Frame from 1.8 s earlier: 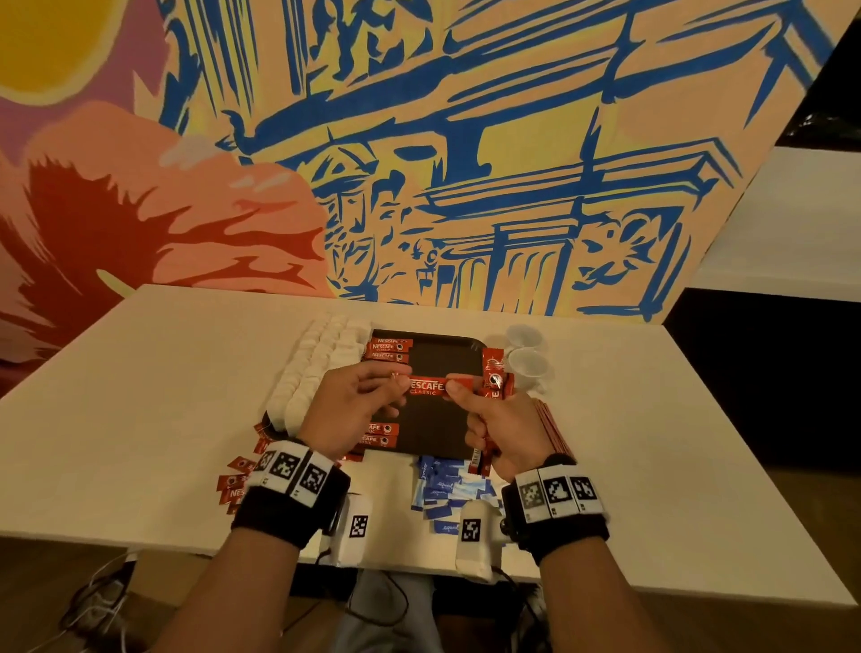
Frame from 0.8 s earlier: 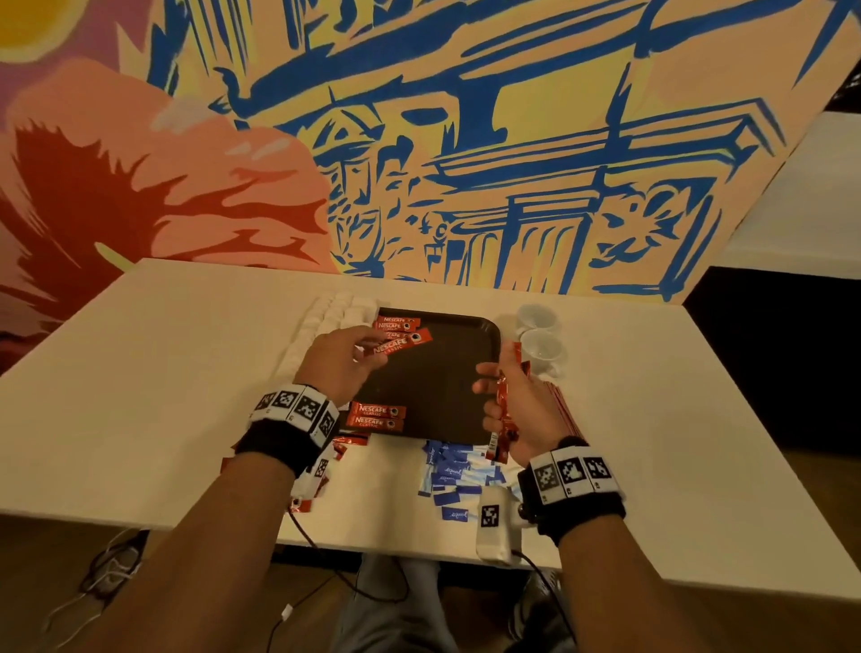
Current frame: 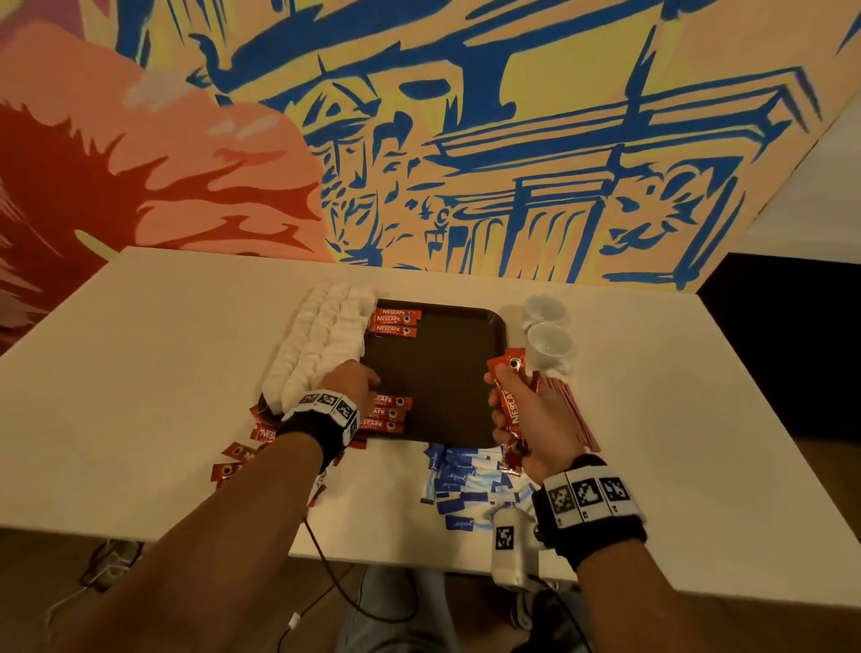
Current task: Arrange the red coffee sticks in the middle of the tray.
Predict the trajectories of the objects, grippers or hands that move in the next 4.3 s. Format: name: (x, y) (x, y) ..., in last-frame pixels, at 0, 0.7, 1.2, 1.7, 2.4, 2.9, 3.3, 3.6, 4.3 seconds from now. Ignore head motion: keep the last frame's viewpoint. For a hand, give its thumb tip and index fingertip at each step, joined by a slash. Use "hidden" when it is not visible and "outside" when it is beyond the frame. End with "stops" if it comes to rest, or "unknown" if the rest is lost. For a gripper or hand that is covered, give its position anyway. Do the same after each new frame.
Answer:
red Nescafe coffee stick: hidden (466, 381) (449, 380) (467, 397) (449, 381) (405, 344) (394, 386) stops
handful of red coffee sticks: (511, 404) (525, 421) (523, 415) (509, 407) (520, 404) (514, 410) (511, 406) (516, 408) (520, 415)
left hand: (369, 388)/(377, 380) (434, 357)/(437, 359) (437, 368)/(448, 355) (459, 394)/(463, 392) (447, 394)/(456, 367) (389, 347)/(393, 340) (385, 379)/(387, 375) (376, 383)/(387, 374) (446, 372)/(457, 362)
right hand: (495, 368)/(483, 380) (483, 399)/(484, 403) (476, 399)/(474, 409) (458, 415)/(472, 414) (484, 382)/(480, 384) (500, 394)/(493, 391) (511, 376)/(492, 381) (518, 375)/(499, 378) (502, 406)/(497, 407)

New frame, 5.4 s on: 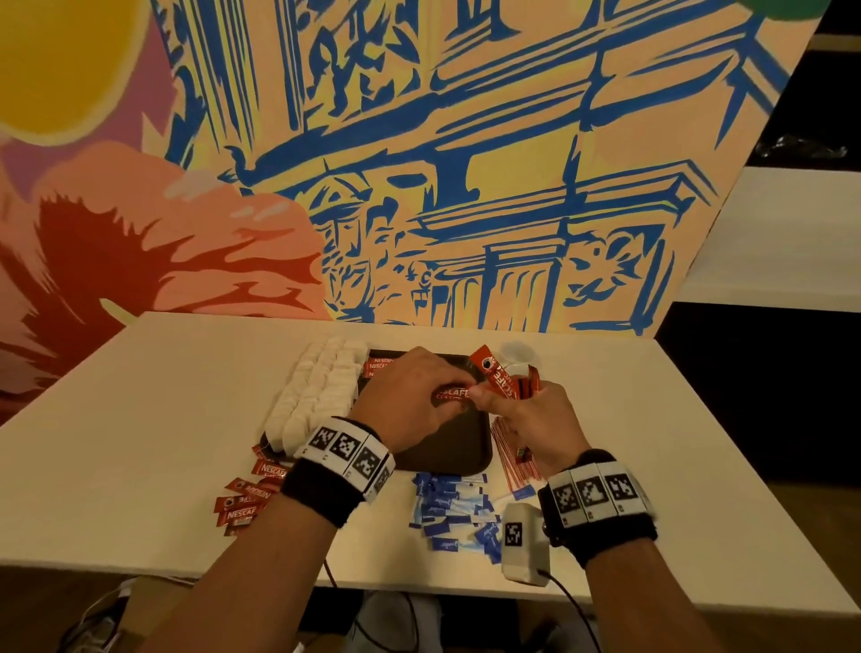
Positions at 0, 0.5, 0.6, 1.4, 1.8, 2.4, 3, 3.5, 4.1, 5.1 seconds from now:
red Nescafe coffee stick: (455, 393) (439, 388) (433, 388) (390, 416) (391, 419) (390, 419) (380, 418) stops
red Nescafe coffee stick: hidden hidden hidden (469, 419) (471, 418) (467, 422) (457, 400) (439, 411) (457, 384) (431, 365)
handful of red coffee sticks: (509, 388) (479, 374) (475, 379) (504, 457) (507, 462) (504, 463) (500, 428) (495, 433) (519, 422) (505, 400)
left hand: (472, 402)/(475, 373) (441, 400)/(450, 385) (433, 394)/(440, 380) (384, 411)/(390, 407) (384, 414)/(390, 414) (383, 415)/(387, 416) (408, 393)/(414, 390) (434, 391)/(437, 384) (436, 389)/(445, 379) (422, 374)/(435, 349)
right hand: (478, 389)/(482, 397) (447, 382)/(460, 388) (445, 374)/(456, 394) (478, 408)/(475, 421) (478, 407)/(475, 421) (475, 409)/(471, 425) (464, 400)/(461, 403) (446, 416)/(444, 421) (475, 377)/(470, 387) (467, 362)/(465, 373)

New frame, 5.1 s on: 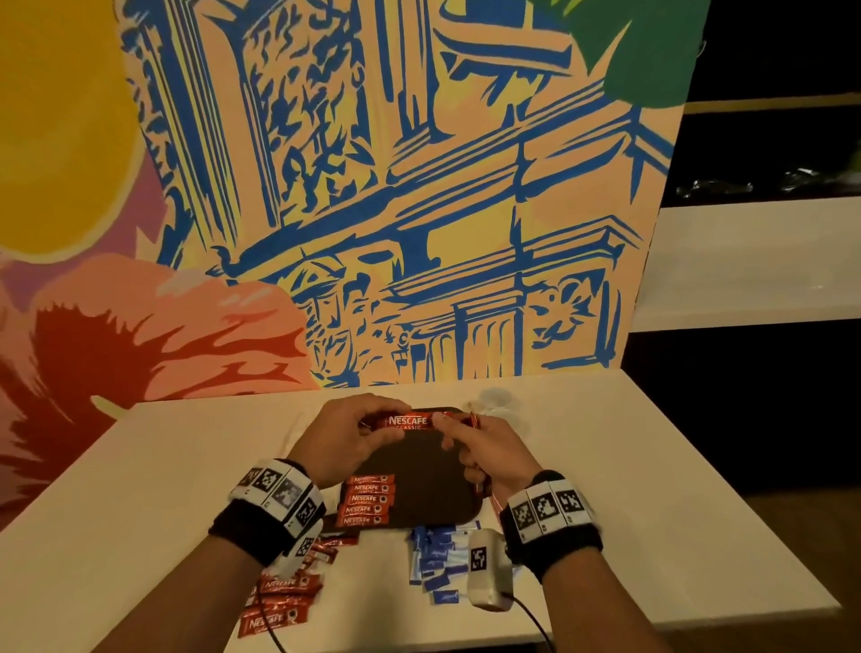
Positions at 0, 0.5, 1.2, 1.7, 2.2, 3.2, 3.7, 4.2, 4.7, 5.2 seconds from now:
red Nescafe coffee stick: (408, 421) (359, 430) (341, 435) (369, 449) (381, 457) (383, 459) hidden hidden hidden hidden
red Nescafe coffee stick: hidden (425, 441) (400, 446) (407, 456) (400, 464) (372, 470) stops
red Nescafe coffee stick: hidden hidden hidden hidden hidden hidden (386, 421) (355, 443) (350, 451) (359, 441)
handful of red coffee sticks: (476, 444) (450, 455) hidden hidden hidden hidden hidden hidden hidden hidden
left hand: (401, 431)/(410, 407) (350, 436)/(351, 431) (335, 434)/(333, 431) (362, 443)/(357, 442) (362, 453)/(368, 453) (369, 456)/(373, 451) (379, 434)/(375, 415) (346, 452)/(347, 446) (340, 455)/(339, 445) (309, 463)/(313, 453)
right hand: (438, 415)/(439, 425) (434, 448)/(424, 445) (400, 449)/(403, 454) (416, 451)/(418, 445) (413, 457)/(417, 454) (399, 452)/(397, 445) (391, 412)/(374, 404) (368, 445)/(364, 440) (366, 457)/(364, 447) (364, 451)/(368, 437)

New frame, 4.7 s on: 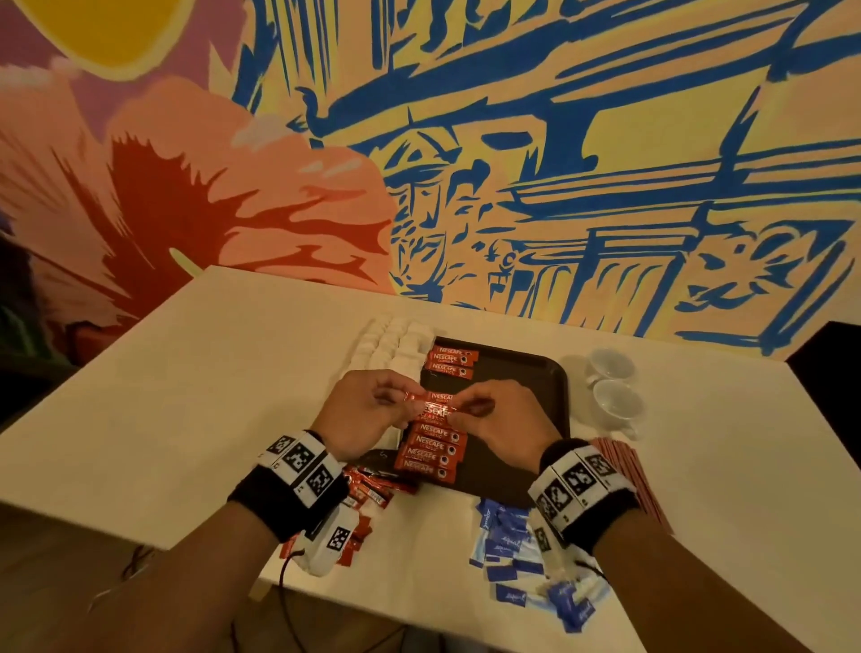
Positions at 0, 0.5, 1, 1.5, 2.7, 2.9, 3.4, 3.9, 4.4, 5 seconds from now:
red Nescafe coffee stick: (435, 409) (443, 389) (456, 391) (451, 391) (437, 390) stops
large bunch of red coffee sticks: (352, 509) (352, 509) (352, 509) (352, 509) (329, 508) (328, 508) (332, 504) (338, 514) (337, 512) (365, 515)
left hand: (419, 406)/(420, 394) (380, 404)/(386, 391) (330, 524)/(342, 481) (327, 533)/(341, 481) (310, 558)/(321, 492) (314, 562)/(324, 494) (309, 552)/(307, 445) (316, 567)/(315, 462) (322, 555)/(332, 456) (362, 541)/(373, 480)
right hand: (450, 417)/(450, 403) (445, 400)/(451, 381) (461, 397)/(466, 391) (456, 401)/(461, 390) (349, 493)/(363, 458) (347, 518)/(363, 491) (322, 554)/(368, 477) (342, 561)/(367, 482) (332, 550)/(355, 475) (375, 538)/(378, 481)

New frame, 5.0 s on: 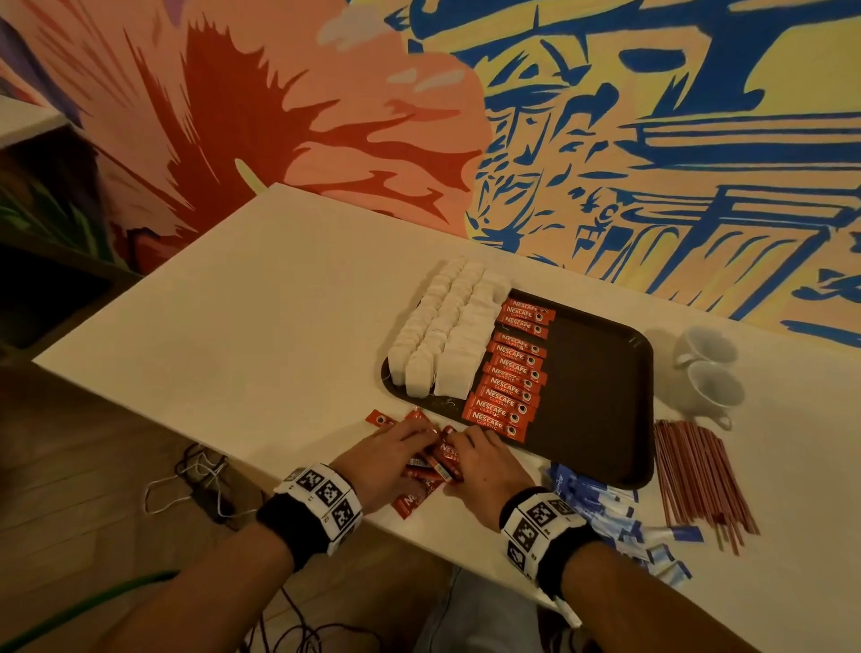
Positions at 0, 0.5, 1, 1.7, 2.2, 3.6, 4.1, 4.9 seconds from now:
large bunch of red coffee sticks: (428, 458) (409, 453) (414, 453) (425, 455) (432, 461) (437, 417) (446, 407) (556, 345)
few red coffee sticks: hidden hidden hidden hidden (506, 523) (506, 523) (506, 523) (523, 517)
left hand: (429, 484)/(443, 426) (381, 491)/(386, 431) (398, 469)/(415, 411) (417, 484)/(428, 429) (423, 482)/(444, 447) (449, 424)/(445, 398) (457, 398)/(455, 376) (517, 524)/(527, 466)
right hand: (440, 482)/(445, 427) (442, 474)/(448, 427) (426, 491)/(435, 422) (429, 483)/(439, 425) (444, 494)/(444, 441) (454, 443)/(444, 411) (434, 422)/(441, 390) (540, 336)/(543, 320)

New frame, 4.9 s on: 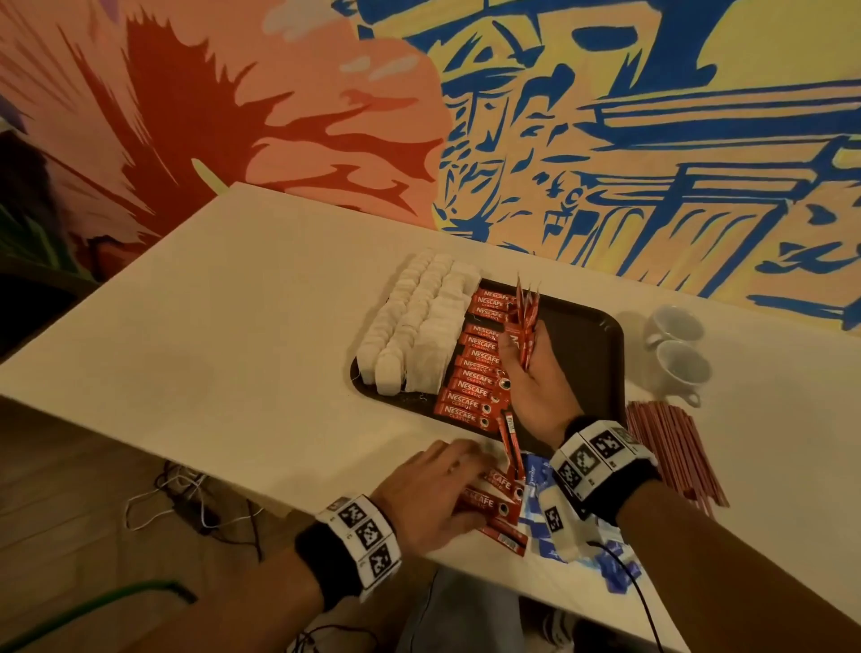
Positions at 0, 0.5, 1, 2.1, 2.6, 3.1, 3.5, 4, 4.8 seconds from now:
large bunch of red coffee sticks: (522, 334) (584, 391) (611, 430) (578, 425) (599, 439) (653, 454) (675, 456) (684, 457) (674, 467)
few red coffee sticks: (495, 509) (501, 507) (486, 481) (561, 462) (573, 465) hidden hidden hidden hidden
red Nescafe coffee stick: (511, 442) (511, 442) (511, 442) hidden hidden (528, 429) (529, 419) (584, 428) (570, 390)
left hand: (489, 517)/(498, 458) (492, 522)/(519, 455) (456, 481)/(474, 453) (569, 462)/(562, 390) (596, 499)/(589, 411) (561, 445)/(541, 439) (542, 441)/(537, 432) (597, 443)/(613, 436) (589, 391)/(585, 375)
right hand: (500, 326)/(507, 309) (569, 387)/(564, 369) (594, 417)/(584, 413) (562, 408)/(552, 405) (582, 424)/(564, 424) (636, 427)/(623, 428) (656, 437)/(650, 442) (661, 439)/(632, 453) (655, 460)/(620, 461)

